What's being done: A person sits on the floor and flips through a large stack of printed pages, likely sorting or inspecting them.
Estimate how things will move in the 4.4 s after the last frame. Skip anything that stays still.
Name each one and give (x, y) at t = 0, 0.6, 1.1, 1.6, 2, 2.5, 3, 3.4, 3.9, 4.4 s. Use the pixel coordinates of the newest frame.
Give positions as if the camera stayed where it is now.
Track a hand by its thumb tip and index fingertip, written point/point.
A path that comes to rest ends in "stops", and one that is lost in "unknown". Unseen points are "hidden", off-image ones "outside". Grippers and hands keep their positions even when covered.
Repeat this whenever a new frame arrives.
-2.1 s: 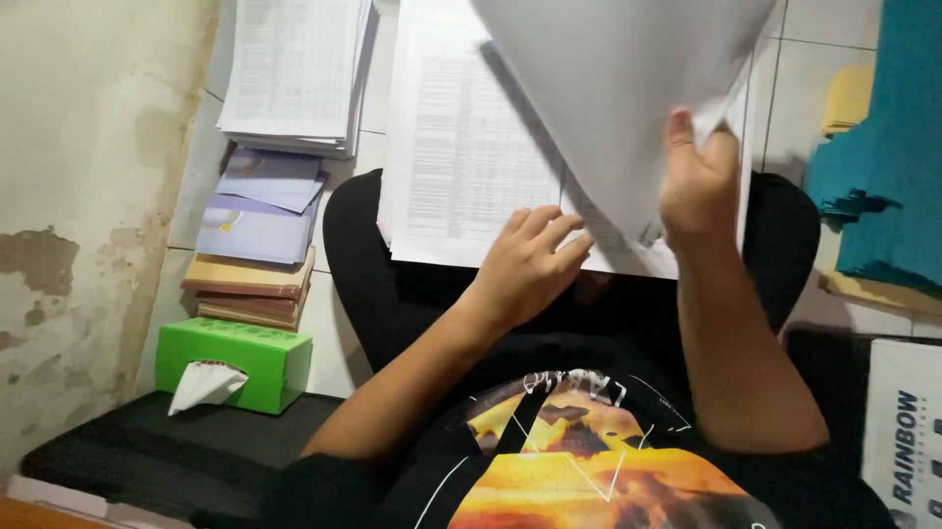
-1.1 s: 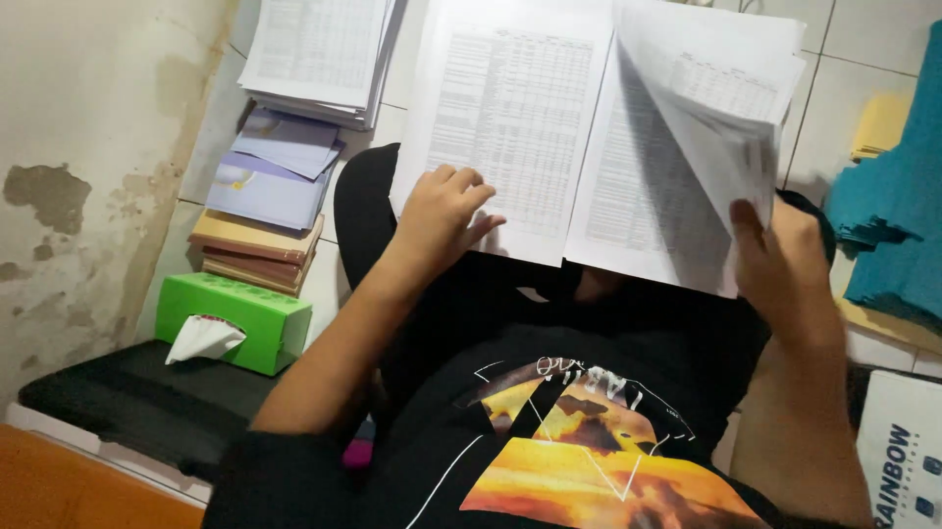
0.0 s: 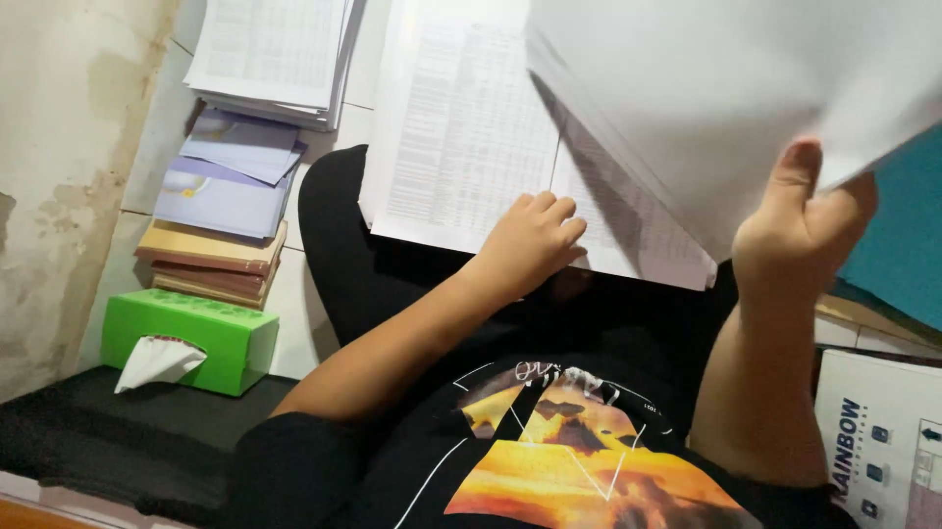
thick sheaf of printed pages: (729, 81) (655, 143) (652, 141) (495, 117) (502, 121) (510, 118) (801, 63) (670, 138) (603, 51) (508, 124)
left hand: (578, 252)/(569, 235) (567, 257)/(553, 247) (561, 230)/(558, 212) (429, 247)/(408, 224) (420, 239)/(401, 230) (425, 215)/(408, 226) (605, 257)/(595, 244) (579, 249)/(574, 250) (429, 245)/(422, 206) (443, 207)/(436, 214)
right hand: (806, 144)/(790, 145) (649, 253)/(614, 212) (650, 239)/(640, 228) (480, 206)/(473, 187) (474, 215)/(468, 183) (448, 243)/(472, 189) (853, 151)/(871, 154) (659, 264)/(625, 216) (608, 144)/(593, 115) (480, 219)/(473, 187)

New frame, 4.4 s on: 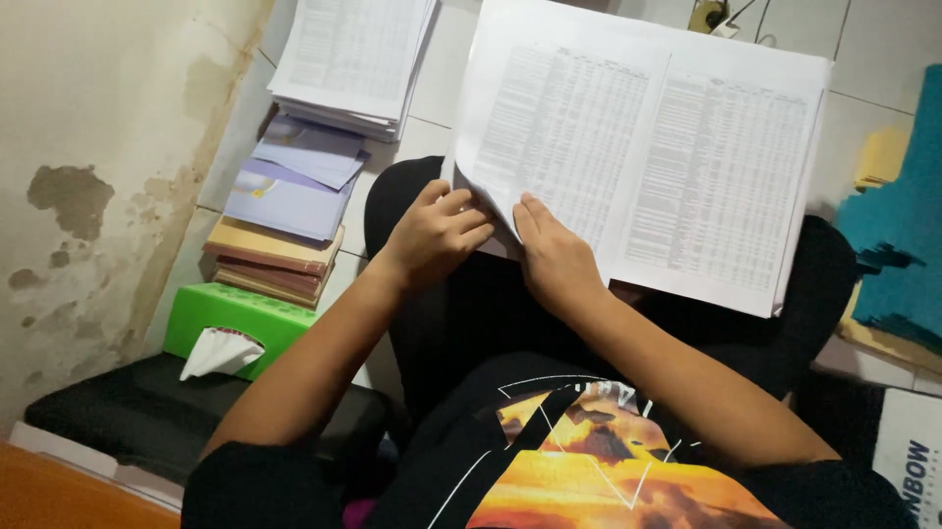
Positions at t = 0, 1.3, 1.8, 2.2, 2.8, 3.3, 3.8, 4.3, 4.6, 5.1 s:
thick sheaf of printed pages: (562, 147) (716, 142) (564, 145) (679, 110) (705, 169) (619, 87) (561, 138) (883, 124) (715, 168) (669, 96)
left hand: (492, 224)/(484, 230) (493, 241)/(495, 210) (485, 236)/(478, 242) (576, 207)/(589, 187) (612, 266)/(610, 267) (462, 237)/(462, 220) (486, 219)/(481, 226) (631, 278)/(631, 251) (612, 262)/(607, 269) (489, 252)/(480, 219)
right hand: (525, 237)/(520, 205) (729, 227)/(721, 234) (521, 250)/(518, 209) (736, 156)/(733, 172) (683, 289)/(657, 237) (631, 161)/(619, 133) (522, 245)/(518, 202) (877, 212)/(906, 220) (670, 274)/(667, 239) (685, 181)/(667, 147)

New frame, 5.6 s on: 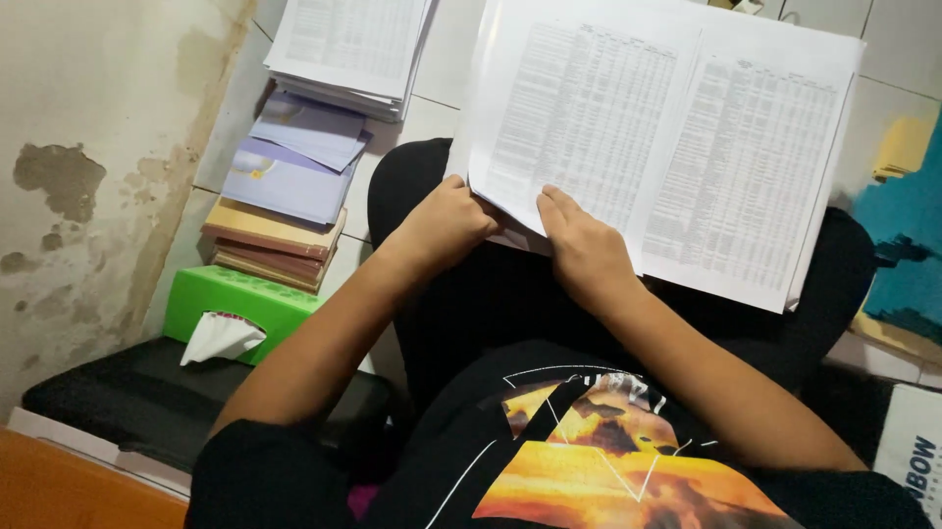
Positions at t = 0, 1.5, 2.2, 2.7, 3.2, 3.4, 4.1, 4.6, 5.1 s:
thick sheaf of printed pages: (581, 125) (733, 153) (742, 168) (735, 173) (736, 116) (598, 130) (735, 106) (739, 176) (691, 80)
left hand: (493, 234)/(482, 231) (630, 284)/(626, 263) (621, 274)/(615, 272) (636, 279)/(623, 277) (498, 249)/(497, 209) (494, 255)/(492, 226) (627, 211)/(641, 198) (623, 268)/(621, 271) (486, 251)/(488, 210)
right hand: (557, 223)/(542, 198) (714, 247)/(698, 232) (720, 279)/(693, 245) (694, 296)/(679, 252) (743, 207)/(746, 167) (574, 191)/(562, 164) (795, 139)/(802, 156) (696, 284)/(685, 246) (690, 175)/(685, 135)

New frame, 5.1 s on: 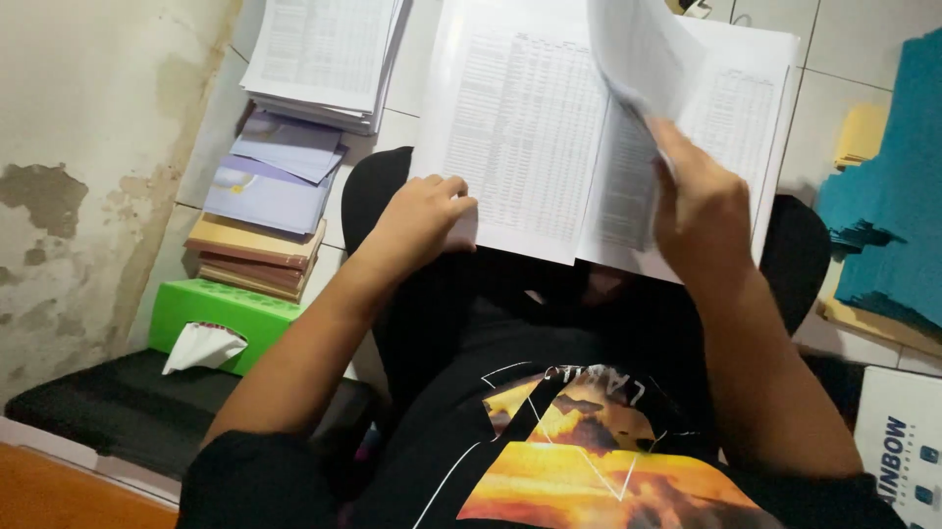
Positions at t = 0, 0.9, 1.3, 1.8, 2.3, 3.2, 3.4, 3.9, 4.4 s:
thick sheaf of printed pages: (648, 71) (670, 108) (682, 132) (665, 143) (727, 84) (670, 181) (673, 192) (653, 177) (666, 182)
left hand: (468, 247)/(469, 208) (506, 145)/(501, 120) (516, 165)/(523, 109) (537, 123)/(488, 100) (493, 160)/(493, 121) (503, 166)/(468, 98) (488, 169)/(510, 140) (512, 182)/(476, 139) (496, 171)/(520, 151)
right hand: (652, 159)/(648, 124) (837, 169)/(807, 147) (772, 206)/(813, 147) (761, 212)/(778, 191) (804, 223)/(847, 177) (793, 242)/(912, 179) (815, 222)/outside (759, 226)/(781, 187) (816, 221)/(836, 190)

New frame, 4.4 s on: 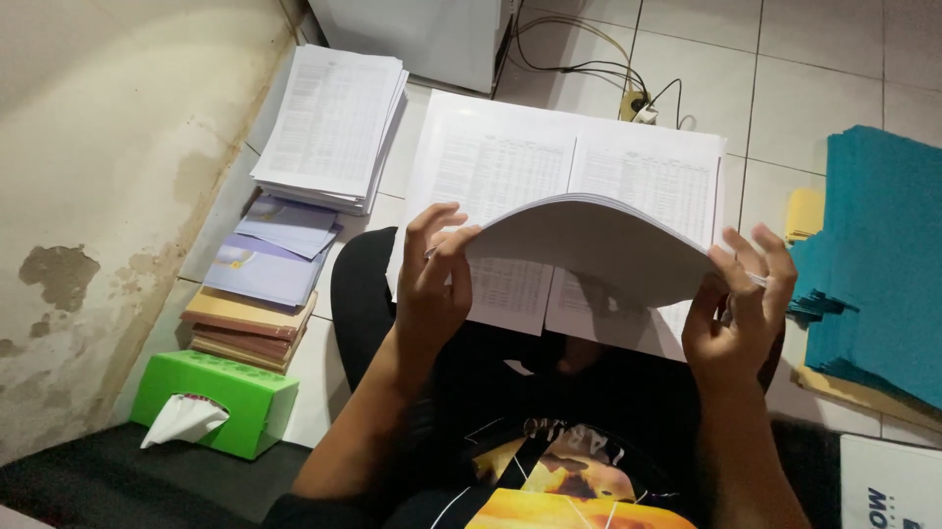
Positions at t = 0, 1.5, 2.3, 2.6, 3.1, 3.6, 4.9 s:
thick sheaf of printed pages: (592, 247) (537, 292) (643, 254) (672, 181) (471, 80) (280, 110) (332, 160)
left hand: (459, 244)/(475, 226) (495, 280)/(494, 226) (525, 251)/(518, 229) (507, 261)/(517, 234) (380, 249)/(385, 233) (269, 194)/(265, 197) (508, 297)/(518, 290)
right hand: (714, 274)/(717, 248) (557, 394)/(541, 361) (642, 299)/(659, 275) (673, 267)/(697, 252) (469, 145)/(484, 115) (475, 190)/(494, 209) (501, 225)/(502, 235)

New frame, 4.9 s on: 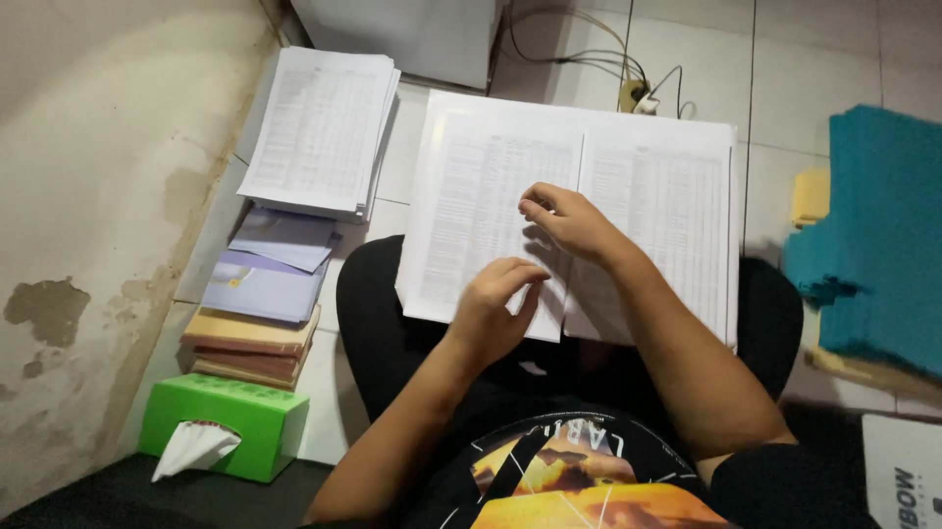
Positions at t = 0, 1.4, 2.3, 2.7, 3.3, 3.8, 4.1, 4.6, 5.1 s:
thin set of printed pages: (655, 235) (655, 235) (655, 235) (667, 220) (688, 203) (568, 184) (541, 213) (789, 188) (672, 226)
left hand: (541, 285)/(553, 279) (604, 329)/(614, 290) (598, 325)/(615, 294) (613, 327)/(609, 323) (491, 307)/(481, 269) (485, 322)/(475, 304) (491, 283)/(489, 289) (611, 337)/(611, 313) (621, 318)/(620, 319)
right hand: (524, 206)/(524, 215) (652, 338)/(663, 293) (645, 332)/(659, 294) (669, 340)/(667, 312) (686, 300)/(671, 262) (518, 286)/(510, 256) (513, 311)/(504, 270) (863, 255)/(844, 264) (676, 327)/(643, 291)

